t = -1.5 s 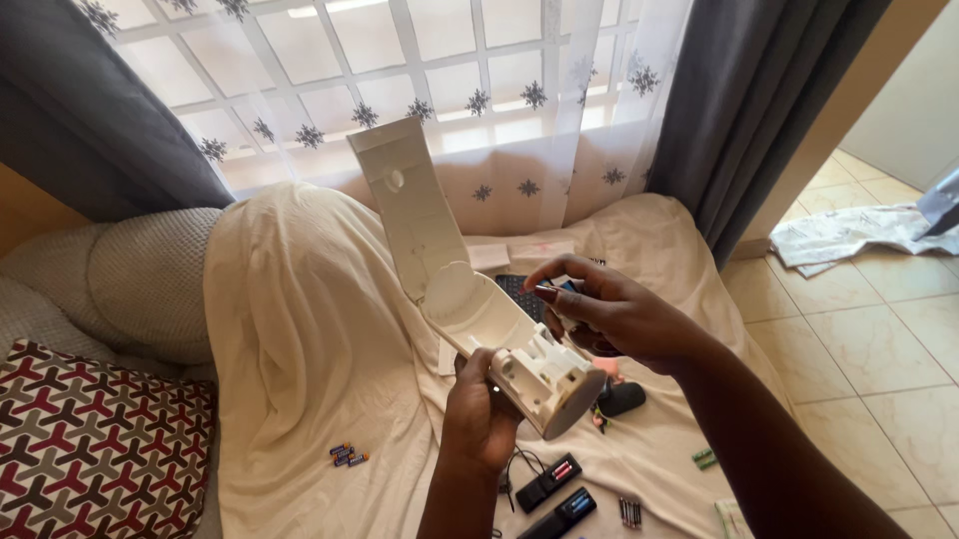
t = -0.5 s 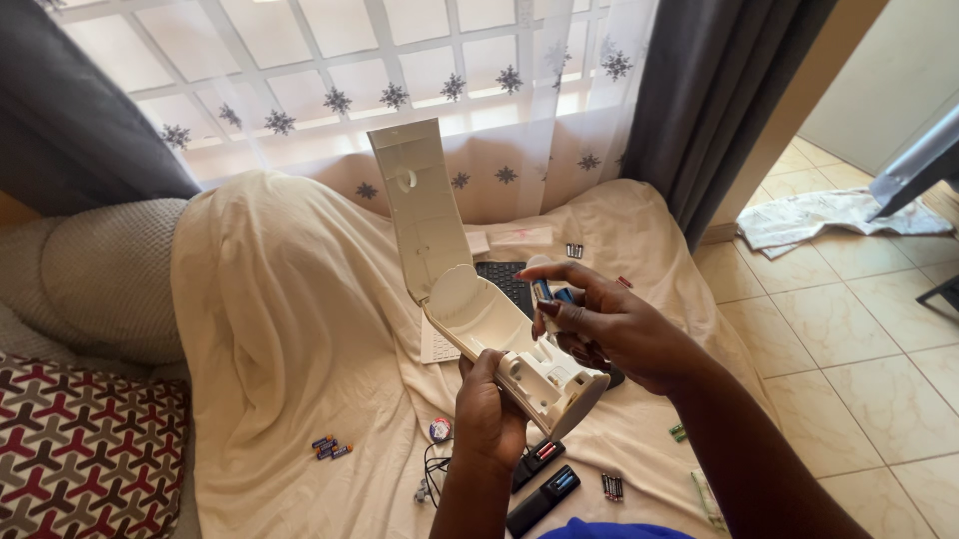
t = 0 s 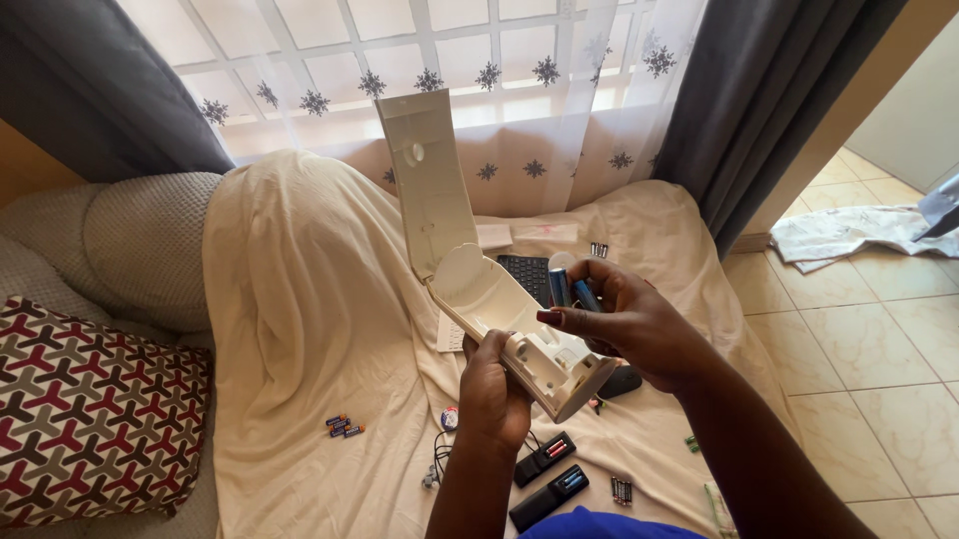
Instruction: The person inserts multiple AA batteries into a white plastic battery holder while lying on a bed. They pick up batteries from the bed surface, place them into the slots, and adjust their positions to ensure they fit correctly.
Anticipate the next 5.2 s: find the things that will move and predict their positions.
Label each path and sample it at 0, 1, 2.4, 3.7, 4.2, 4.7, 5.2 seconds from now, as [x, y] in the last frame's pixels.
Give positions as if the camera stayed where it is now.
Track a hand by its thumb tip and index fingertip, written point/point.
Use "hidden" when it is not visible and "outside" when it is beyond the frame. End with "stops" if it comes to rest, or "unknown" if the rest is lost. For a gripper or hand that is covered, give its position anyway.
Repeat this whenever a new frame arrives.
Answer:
white plastic dispenser with hinged cover: [485, 299] [482, 298] [430, 310] [412, 320] [407, 317] [415, 316] [458, 300]
blue and green AA battery: [560, 289] [564, 286] [589, 267] [522, 329] [525, 329] [542, 312] [567, 291]
blue and green AA battery: [586, 296] [590, 310] hidden hidden hidden hidden [597, 279]
left hand: [502, 336]/[495, 312] [496, 334]/[491, 311] [490, 310]/[471, 300] [468, 305]/[460, 295] [468, 302]/[446, 292] [471, 306]/[459, 298] [489, 330]/[483, 315]
right hand: [557, 316]/[562, 293] [573, 273]/[557, 288] [595, 261]/[572, 278] [529, 333]/[516, 322] [530, 335]/[517, 319] [551, 314]/[525, 306] [575, 286]/[552, 261]

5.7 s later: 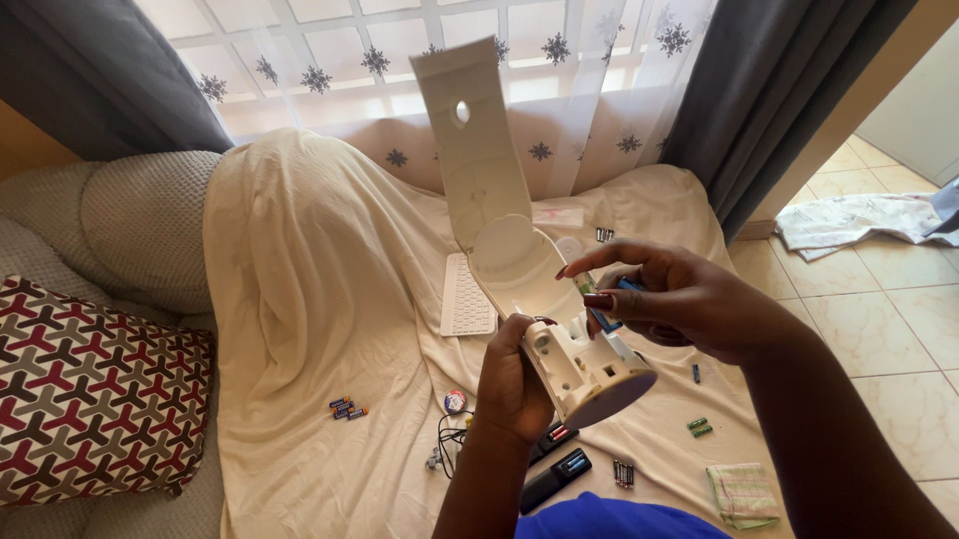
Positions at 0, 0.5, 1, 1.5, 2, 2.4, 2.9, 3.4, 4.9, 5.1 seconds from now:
white plastic dispenser with hinged cover: [521, 277] [531, 273] [528, 268] [527, 265] [520, 264] [511, 263] [509, 266] [507, 266] stops
blue and green AA battery: [595, 302] [608, 305] [614, 306] [627, 297] [626, 295] [620, 298] [603, 303] [596, 302] [581, 325] [580, 326]
blue and green AA battery: [631, 287] [643, 285] [651, 288] hidden hidden hidden hidden [636, 312] [623, 330] [621, 333]
left hand: [534, 321]/[553, 307] [536, 323]/[557, 318] [535, 321]/[554, 314] [531, 325]/[545, 320] [522, 323]/[538, 319] [521, 324]/[536, 318] [514, 321]/[532, 318] [513, 321]/[531, 319] [510, 315]/[526, 297] [508, 315]/[522, 298]
right hand: [602, 297]/[571, 276] [616, 295]/[582, 271] [620, 303]/[588, 278] [631, 283]/[611, 258] [635, 277]/[600, 264] [633, 288]/[593, 269] [615, 299]/[594, 283] [598, 317]/[590, 286] [587, 337]/[591, 317] [587, 337]/[592, 318]

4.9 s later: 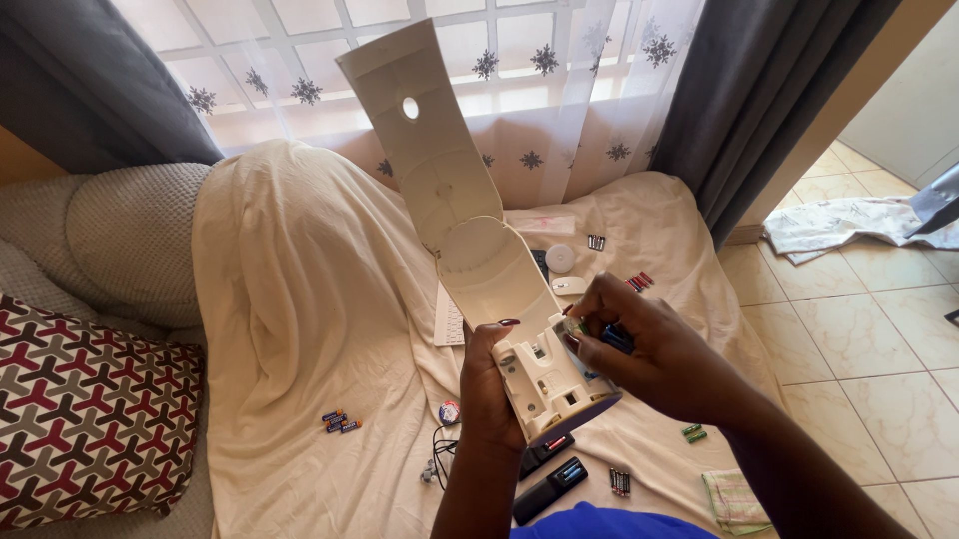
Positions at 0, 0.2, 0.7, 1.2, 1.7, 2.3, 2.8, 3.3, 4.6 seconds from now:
blue and green AA battery: [574, 334] [574, 335] [588, 320] [577, 325] [570, 325] [593, 314] [580, 325] [568, 324] [569, 337]
left hand: [503, 325]/[519, 306] [502, 324]/[516, 307] [504, 321]/[517, 296] [508, 320]/[512, 296] [508, 320]/[519, 300] [499, 313]/[514, 299] [498, 316]/[507, 290] [496, 318]/[493, 286] [503, 312]/[506, 280]
right hand: [580, 346]/[584, 326] [580, 346]/[585, 327] [593, 319]/[585, 293] [586, 336]/[572, 294] [576, 338]/[568, 298] [601, 308]/[580, 280] [586, 340]/[584, 302] [573, 343]/[578, 328] [567, 296]/[537, 301]

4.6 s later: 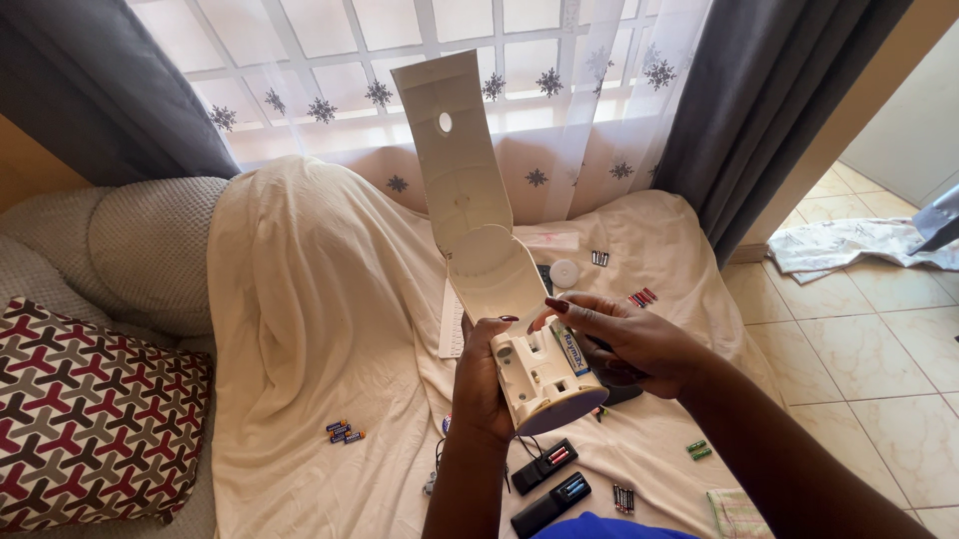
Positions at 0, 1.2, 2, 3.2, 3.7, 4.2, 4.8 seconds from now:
white plastic dispenser with hinged cover: [494, 280] [490, 289] [483, 278] [528, 265] [535, 242] [518, 245] [545, 257]
blue and green AA battery: [571, 347] [566, 357] [588, 329] hidden hidden hidden [544, 249]
left hand: [506, 323]/[509, 291] [500, 330]/[487, 299] [492, 323]/[504, 306] [486, 313]/[514, 295] [491, 316]/[472, 313] [483, 323]/[481, 319] [500, 327]/[507, 322]
right hand: [568, 308]/[540, 313] [538, 328]/[532, 334] [589, 299]/[571, 300] [559, 281]/[553, 285] [561, 255]/[561, 261] [581, 255]/[582, 244] [543, 259]/[531, 244]

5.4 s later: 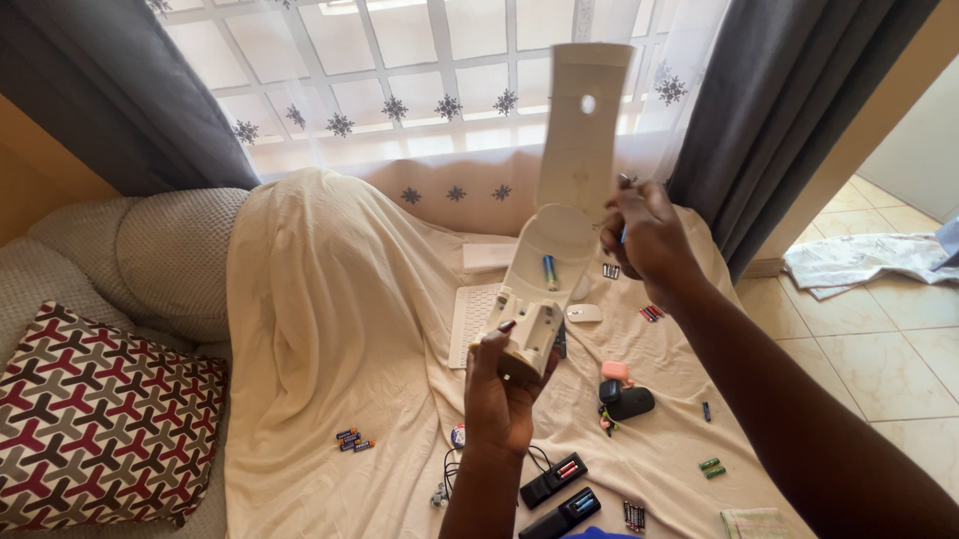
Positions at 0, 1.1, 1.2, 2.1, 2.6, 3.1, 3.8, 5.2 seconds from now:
white plastic dispenser with hinged cover: [550, 258] [526, 232] [524, 231] [531, 229] [532, 231] [529, 232] [530, 233] [500, 236]
blue and green AA battery: [550, 271] [526, 245] [524, 246] [528, 244] [530, 249] [527, 248] [529, 249] [500, 251]
blue and green AA battery: [625, 232] [557, 304] [556, 305] [547, 316] [544, 321] [571, 309] [549, 334] [549, 374]
left hand: [498, 334]/[507, 323] [481, 324]/[488, 314] [484, 331]/[485, 324] [495, 330]/[490, 319] [497, 333]/[489, 322] [494, 335]/[490, 325] [500, 336]/[491, 321] [475, 336]/[471, 331]
right hand: [626, 194]/[613, 203] [565, 295]/[571, 287] [562, 297]/[572, 286] [547, 300]/[562, 293] [549, 300]/[568, 289] [588, 288]/[573, 278] [542, 308]/[559, 302] [541, 360]/[522, 342]

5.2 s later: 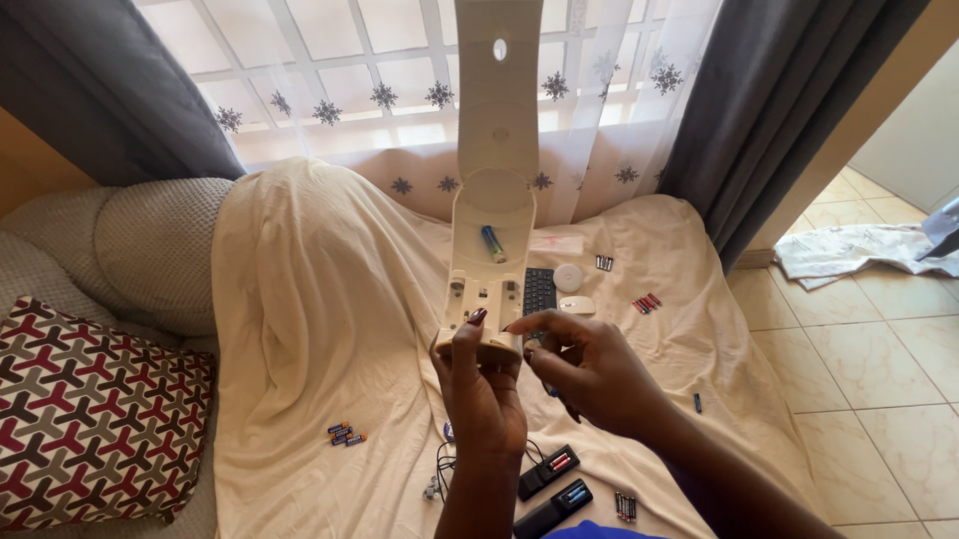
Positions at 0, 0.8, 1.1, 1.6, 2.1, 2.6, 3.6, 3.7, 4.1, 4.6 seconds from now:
blue and green AA battery: [542, 368] [551, 321] [530, 308] [525, 313] [519, 313] [518, 315] [520, 313] [518, 313] [525, 307] [525, 305]
right hand: [535, 354]/[516, 336] [547, 303]/[542, 291] [523, 288]/[544, 285] [520, 293]/[543, 287] [516, 296]/[537, 295] [518, 297]/[535, 293] [521, 292]/[537, 278] [517, 291]/[528, 276] [522, 301]/[527, 265] [528, 293]/[534, 284]

